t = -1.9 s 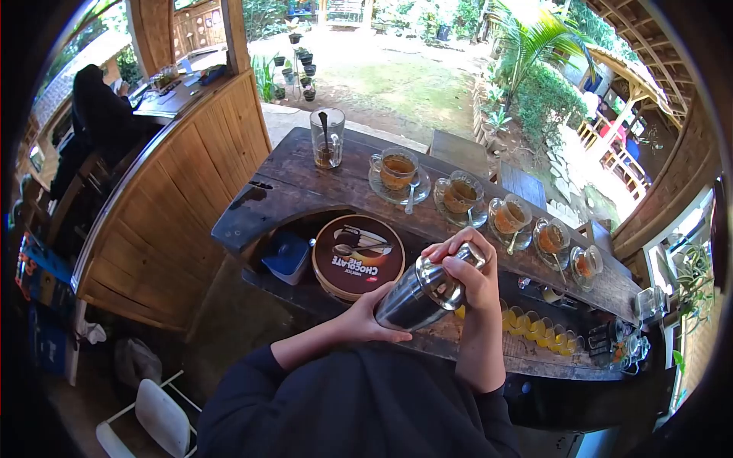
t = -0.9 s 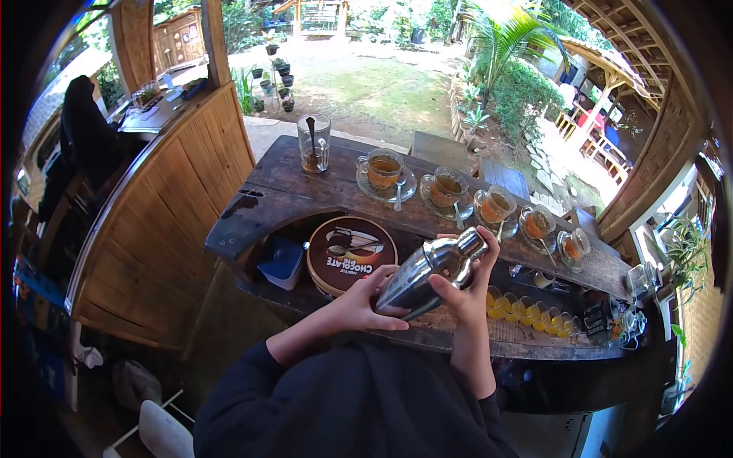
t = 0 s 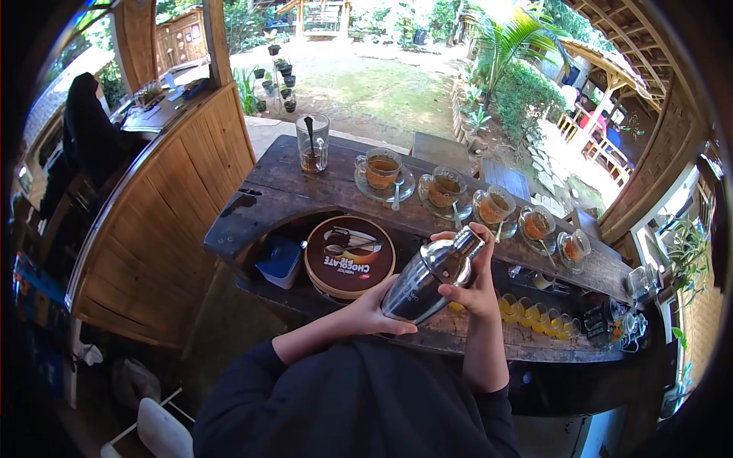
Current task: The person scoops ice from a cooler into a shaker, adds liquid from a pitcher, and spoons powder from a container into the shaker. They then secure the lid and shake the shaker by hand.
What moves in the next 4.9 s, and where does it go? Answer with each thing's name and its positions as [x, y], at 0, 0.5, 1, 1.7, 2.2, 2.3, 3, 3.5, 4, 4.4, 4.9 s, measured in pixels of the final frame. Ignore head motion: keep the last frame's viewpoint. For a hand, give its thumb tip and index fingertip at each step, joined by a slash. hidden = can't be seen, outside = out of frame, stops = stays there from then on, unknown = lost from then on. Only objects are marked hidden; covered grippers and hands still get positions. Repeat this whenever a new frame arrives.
steel shaker cup: [412, 293] [408, 287] [408, 269] [408, 266] [418, 280] [420, 281] [450, 300] [458, 326] [447, 308] [439, 308] [430, 309]
domed steel shaker lid: [454, 254] [456, 273] [457, 261] [454, 249] [462, 258] [463, 259] [487, 288] [546, 327] [531, 324] [421, 296] [357, 258]
left hand: [414, 331]/[418, 282] [406, 318]/[401, 264] [403, 300]/[400, 250] [408, 298]/[399, 247] [418, 310]/[408, 259] [420, 313]/[411, 262] [437, 330]/[436, 280] [436, 347]/[448, 305] [440, 337]/[429, 291] [382, 340]/[381, 314] [289, 276]/[262, 241]
right hand: [443, 291]/[475, 222] [464, 255]/[467, 250] [463, 251]/[469, 239] [457, 234]/[462, 228] [467, 243]/[471, 236] [468, 244]/[472, 237] [491, 283]/[500, 269] [569, 325]/[569, 309] [550, 320]/[550, 303] [421, 289]/[432, 270] [352, 248]/[366, 234]

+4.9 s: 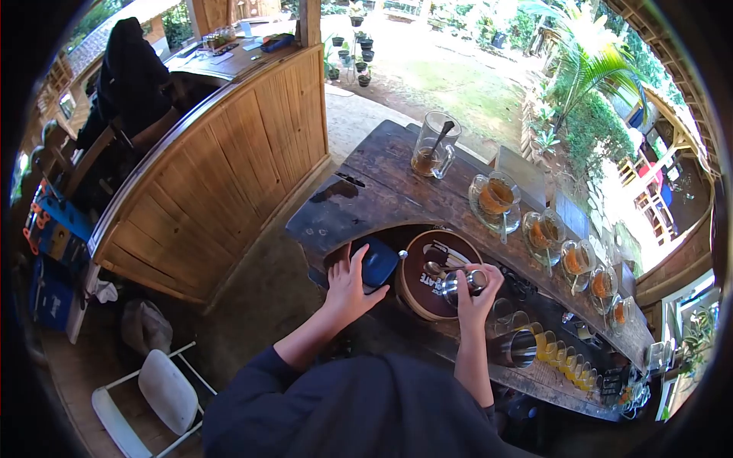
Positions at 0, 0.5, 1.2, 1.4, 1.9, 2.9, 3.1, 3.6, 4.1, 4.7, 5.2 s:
blue plastic container lid: [374, 262] [365, 271] [328, 281] [329, 279] [330, 280] [328, 280] [329, 280] [328, 283] [328, 286] [332, 288] [340, 286]
metal powder spoon: hidden hidden [362, 263] [364, 263] [368, 261] [383, 272] [387, 274] [386, 275] [389, 275] [481, 294] [535, 355]
left hand: [381, 287]/[363, 245] [370, 299]/[349, 257] [322, 310]/[310, 268] [323, 307]/[311, 266] [324, 309]/[310, 265] [321, 308]/[312, 266] [321, 308]/[313, 267] [322, 311]/[314, 270] [321, 315]/[313, 272] [323, 317]/[319, 271] [337, 311]/[331, 271]
right hand: [459, 275]/[478, 265] [414, 254]/[418, 244] [373, 260]/[372, 249] [364, 261]/[362, 247] [375, 260]/[374, 253] [395, 268]/[394, 264] [400, 269]/[399, 266] [398, 271]/[396, 269] [402, 269]/[400, 267] [514, 302]/[515, 296] [549, 372]/[551, 369]

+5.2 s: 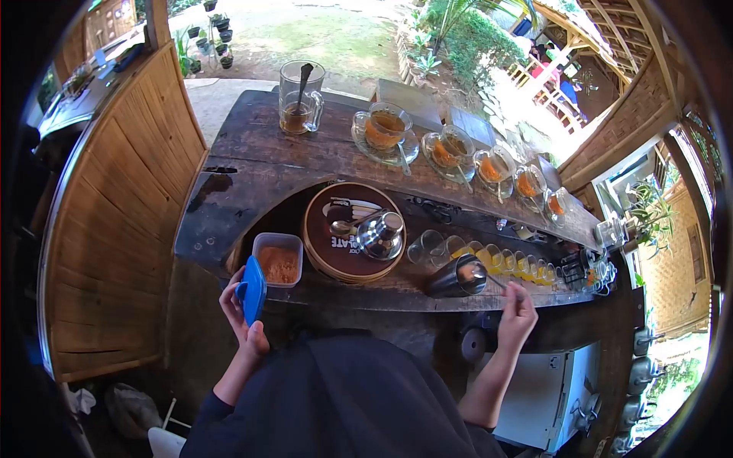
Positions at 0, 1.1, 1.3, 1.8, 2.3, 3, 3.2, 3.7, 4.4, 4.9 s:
steel shaker cup: [458, 278] [458, 278] [458, 278] [458, 278] [458, 278] [476, 276] [469, 279] [504, 290] [585, 294] [581, 289]
domed steel shaker lid: [380, 235] [378, 236] [380, 232] [374, 234] [430, 251] [563, 378] [568, 402] [575, 368] [569, 292] [574, 293]
blue plastic container lid: [252, 291] [270, 267] [280, 260] stops
left hand: [259, 321]/[235, 280] [284, 297]/[246, 258] [296, 285]/[257, 245] [307, 285]/[263, 246] [292, 309]/[307, 303] [457, 307]/[442, 267] [466, 303]/[443, 268] [499, 301]/[491, 285] [575, 308]/[579, 284] [574, 302]/[573, 280]
right hand: [509, 290]/[510, 285] [360, 227]/[374, 192] [365, 246]/[386, 202] [362, 255]/[390, 213] [416, 279]/[468, 226] [559, 392]/[589, 376] [565, 411]/[588, 401] [574, 375]/[591, 364] [564, 295]/[577, 287] [590, 294]/[596, 288]

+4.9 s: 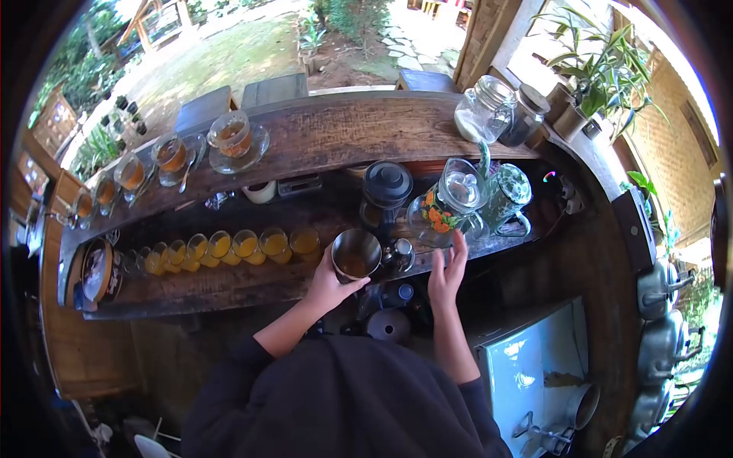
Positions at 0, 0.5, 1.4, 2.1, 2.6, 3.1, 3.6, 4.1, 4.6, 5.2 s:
steel shaker cup: [355, 255] [356, 258] [356, 257] [356, 258] [348, 270] [342, 281] [346, 285] [349, 288] [350, 292] [348, 299]
glass pitcher with orange print: [448, 205] [446, 205] [443, 202] [457, 209] [428, 255] [405, 264] [405, 265] [404, 269] [402, 276] [393, 285]
left hand: [366, 281]/[344, 240] [366, 283]/[345, 243] [366, 283]/[344, 241] [362, 284]/[341, 240] [352, 304]/[345, 245] [345, 315]/[343, 252] [347, 320]/[345, 255] [350, 321]/[349, 256] [351, 327]/[350, 259] [350, 331]/[348, 266]
right hand: [434, 252]/[458, 233] [467, 212]/[472, 206] [477, 208]/[474, 197] [508, 198]/[502, 176] [460, 226]/[477, 183] [427, 238]/[451, 177] [424, 238]/[442, 174] [425, 242]/[440, 175] [424, 250]/[436, 179] [412, 260]/[425, 182]

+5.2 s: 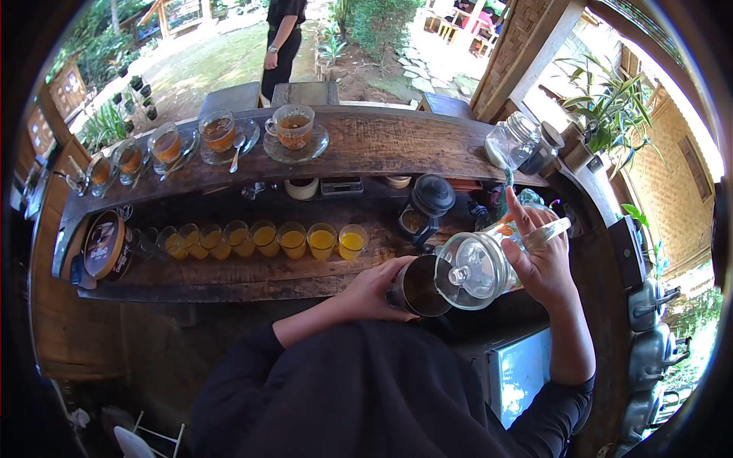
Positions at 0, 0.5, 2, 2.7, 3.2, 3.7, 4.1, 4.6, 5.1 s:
steel shaker cup: [420, 286] hidden [402, 292] [336, 294] [303, 295] [313, 271] [391, 242] [467, 284] [473, 284]
domed steel shaker lid: [431, 262] [431, 262] [431, 262] [431, 262] [431, 262] [431, 262] [434, 260] [520, 285] [522, 267]
glass pitcher with orange print: [490, 262] [496, 266] [491, 237] [477, 207] [472, 213] [478, 205] stops
right hand: [502, 244]/[510, 191] [506, 248]/[512, 193] [527, 222]/[525, 205] [516, 204]/[512, 192] [505, 214]/[500, 204] [445, 253]/[466, 238] [424, 270]/[447, 246] [490, 320]/[561, 280] [488, 304]/[558, 249]

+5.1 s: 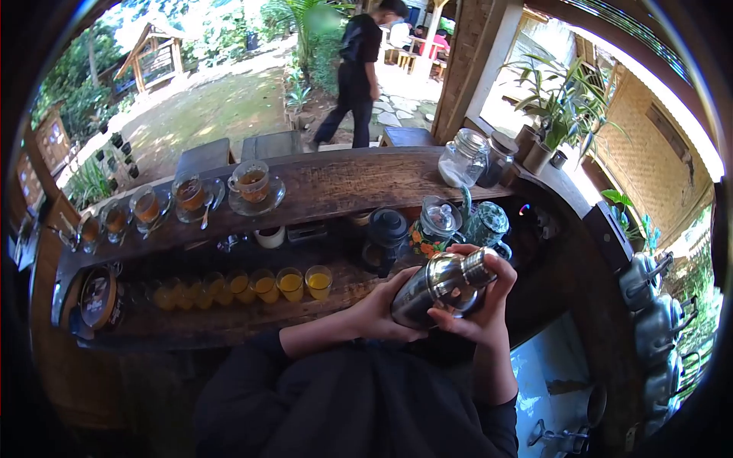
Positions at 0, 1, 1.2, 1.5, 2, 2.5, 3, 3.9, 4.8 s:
steel shaker cup: [415, 302] [399, 287] [399, 287] [397, 297] [390, 294] [464, 324] [511, 225] [503, 215] [422, 259]
domed steel shaker lid: [460, 278] [456, 250] [451, 252] [431, 258] [433, 263] [552, 381] [573, 252] [588, 233] [462, 376]
left hand: [422, 336]/[430, 269] [388, 275]/[397, 260] [378, 268]/[392, 267] [384, 285]/[403, 295] [373, 282]/[390, 286] [429, 267]/[430, 243] [491, 190]/[496, 196] [473, 179]/[488, 187] [379, 212]/[397, 204]
right hand: [431, 319]/[490, 252] [449, 261]/[487, 225] [444, 260]/[479, 226] [426, 255]/[451, 230] [427, 266]/[453, 230] [494, 340]/[570, 293] [533, 261]/[575, 225] [538, 255]/[596, 221] [445, 351]/[461, 376]

